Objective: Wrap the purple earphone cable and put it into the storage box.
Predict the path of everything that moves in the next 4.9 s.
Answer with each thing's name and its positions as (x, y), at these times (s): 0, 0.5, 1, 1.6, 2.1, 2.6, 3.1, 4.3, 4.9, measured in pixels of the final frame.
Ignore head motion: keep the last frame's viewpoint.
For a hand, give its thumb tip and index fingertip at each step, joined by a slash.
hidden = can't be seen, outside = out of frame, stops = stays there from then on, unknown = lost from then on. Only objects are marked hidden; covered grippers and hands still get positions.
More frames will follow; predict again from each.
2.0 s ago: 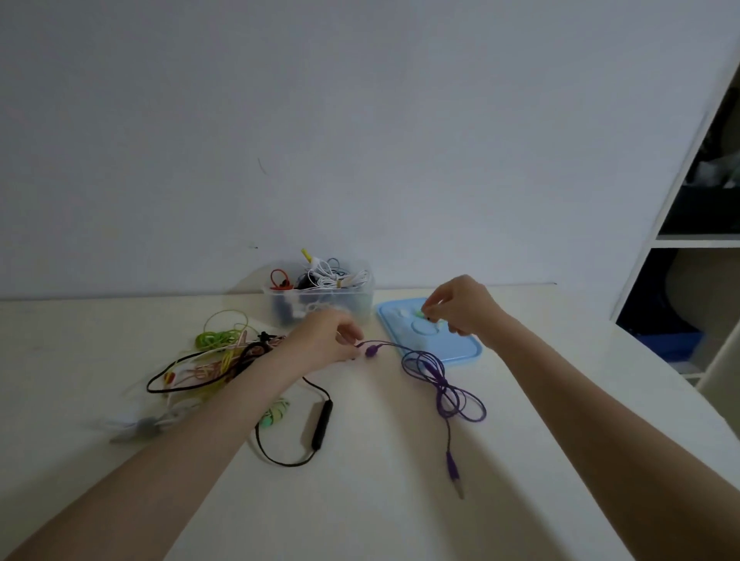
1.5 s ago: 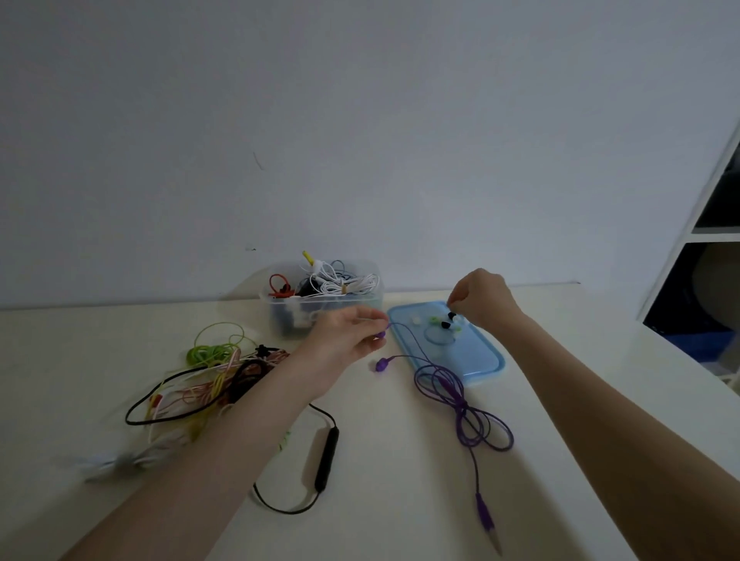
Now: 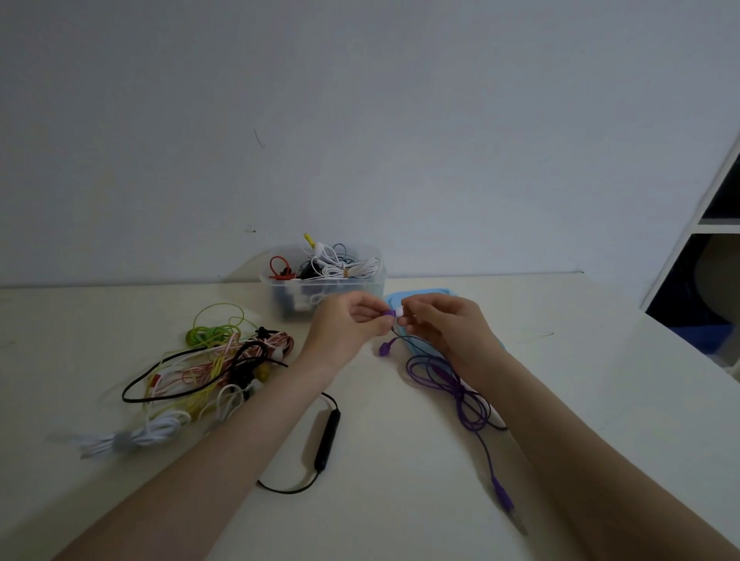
left hand: (393, 321)/(391, 310) (397, 323)/(396, 311) (397, 326)/(398, 312) (394, 324)/(396, 311) (390, 324)/(394, 312) (388, 318)/(394, 306) (389, 322)/(393, 307) (392, 324)/(402, 309) (386, 335)/(396, 317)
right hand: (409, 306)/(401, 307) (406, 314)/(401, 310) (404, 315)/(394, 312) (406, 316)/(396, 311) (402, 317)/(393, 314) (400, 313)/(393, 310) (395, 319)/(397, 316) (398, 315)/(403, 321) (417, 304)/(415, 299)

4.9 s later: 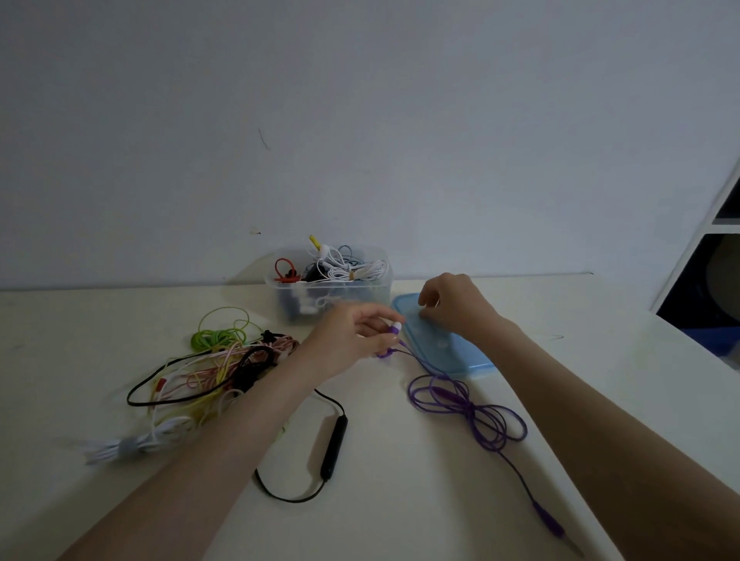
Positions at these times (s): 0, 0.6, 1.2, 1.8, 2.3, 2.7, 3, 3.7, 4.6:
purple wired earphones: (466, 408) (465, 407) (463, 407) (454, 404) (442, 400) stops
left hand: (393, 339)/(403, 320) (390, 350)/(402, 329) (382, 347)/(388, 310) (390, 331)/(395, 318) (396, 327)/(393, 320) (398, 330)/(394, 317) (397, 329)/(393, 319) (397, 333)/(397, 321) (397, 340)/(396, 330)
right hand: (424, 306)/(421, 302) (412, 313)/(407, 310) (410, 320)/(408, 320) (407, 318)/(403, 314) (401, 316)/(396, 312) (401, 315)/(395, 311) (404, 316)/(397, 311) (401, 324)/(395, 318) (398, 328)/(394, 326)

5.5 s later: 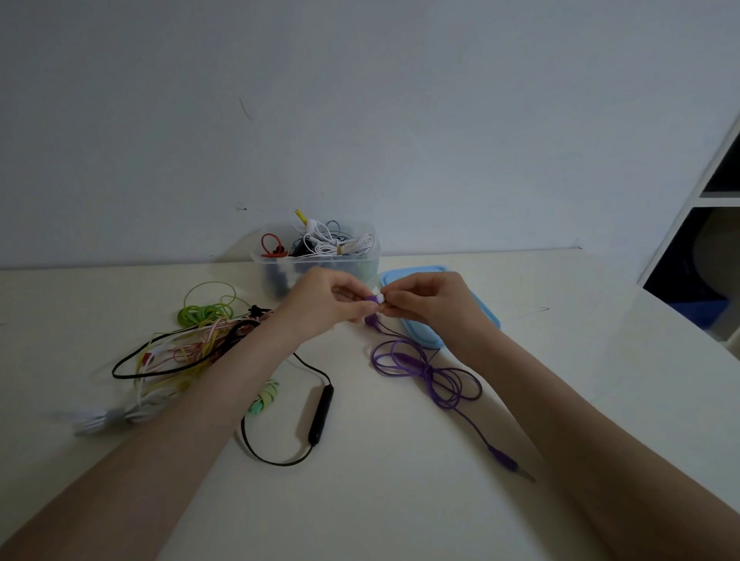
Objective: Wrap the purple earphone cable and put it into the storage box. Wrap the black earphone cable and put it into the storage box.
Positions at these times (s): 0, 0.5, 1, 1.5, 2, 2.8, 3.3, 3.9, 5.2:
purple wired earphones: (427, 371) (422, 368) (421, 369) (421, 370) (422, 367) (337, 148) (323, 185) (316, 227) (321, 220)
black ear-hook earphones with inline remote: (321, 414) (321, 414) (321, 414) (321, 414) (321, 414) (321, 414) (321, 414) (321, 414) (361, 136)
left hand: (378, 308)/(376, 299) (379, 308)/(377, 296) (379, 310)/(379, 296) (376, 306)/(379, 290) (364, 304)/(368, 282) (296, 154)/(297, 145) (295, 192)/(293, 183) (295, 233)/(291, 236) (279, 221)/(301, 259)
right hand: (387, 297)/(384, 296) (382, 302)/(384, 294) (384, 299)/(380, 295) (388, 294)/(383, 289) (380, 360)/(387, 330) (335, 135)/(329, 119) (327, 183)/(328, 180) (339, 226)/(328, 212) (377, 45)/(380, 46)

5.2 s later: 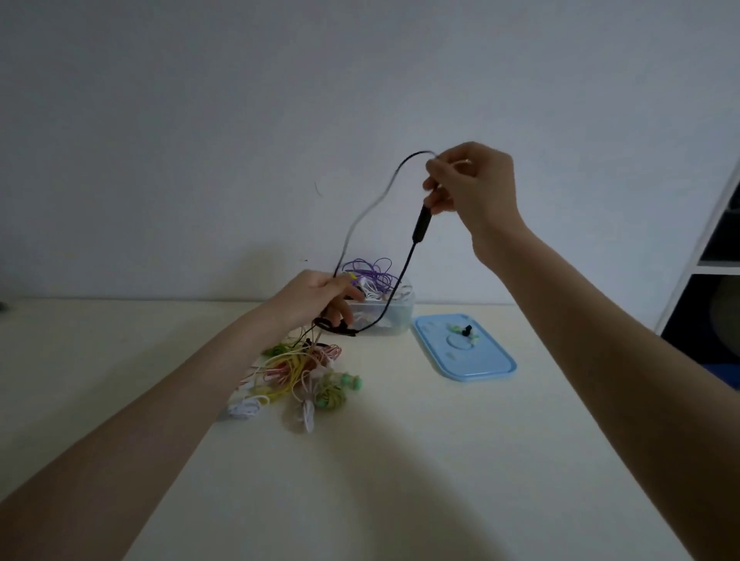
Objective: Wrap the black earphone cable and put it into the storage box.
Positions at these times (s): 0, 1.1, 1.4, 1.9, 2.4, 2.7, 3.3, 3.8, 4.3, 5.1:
black ear-hook earphones with inline remote: (421, 227) (397, 370) (380, 352) (452, 355) (415, 397) (419, 391) stops
black silicone ear tip: (466, 332) (466, 332) (466, 332) (466, 332) (466, 332) (466, 332) (449, 329) (435, 327) (429, 325) (428, 328)
left hand: (351, 274)/(364, 302) (325, 277)/(329, 290) (335, 227)/(341, 232) (350, 242)/(367, 256) (379, 277)/(402, 292) (400, 301)/(409, 301) (404, 334)/(414, 315) (415, 329)/(421, 322) (413, 321)/(420, 320) (419, 326)/(418, 324)
right hand: (429, 169)/(432, 172) (335, 307)/(332, 309) (350, 233)/(352, 237) (407, 256)/(410, 258) (421, 329)/(428, 332) (470, 297)/(470, 305) (473, 329)/(466, 331) (439, 327)/(435, 324) (433, 329)/(425, 322) (432, 333)/(424, 326)

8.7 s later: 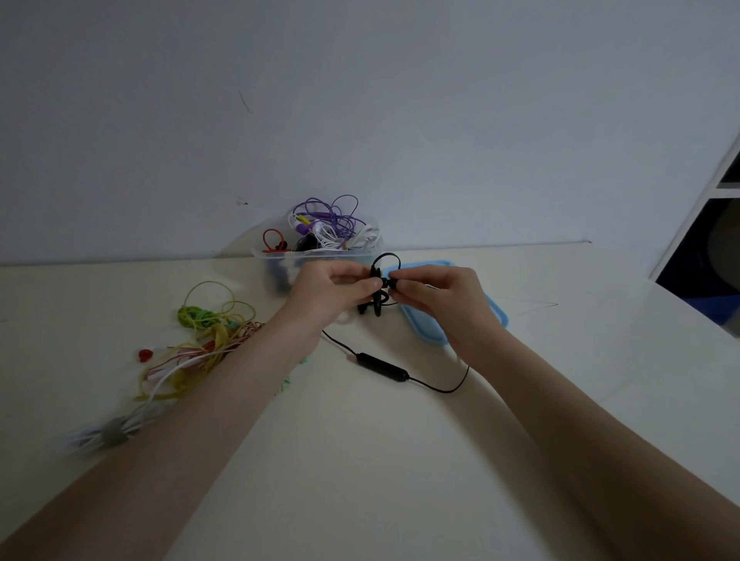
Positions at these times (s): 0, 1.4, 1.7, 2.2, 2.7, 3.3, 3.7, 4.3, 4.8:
left hand: (378, 285)/(378, 274) (382, 285)/(384, 274) (378, 286)/(382, 273) (381, 285)/(384, 277) (383, 282)/(381, 274) (385, 280)/(380, 275) (387, 290)/(396, 273) (394, 300)/(391, 286) (390, 296)/(392, 282)
right hand: (400, 285)/(390, 270) (397, 290)/(387, 279) (396, 288)/(387, 279) (399, 285)/(390, 276) (395, 286)/(390, 281) (396, 282)/(389, 278) (404, 284)/(393, 280) (435, 265)/(432, 268) (463, 267)/(447, 266)

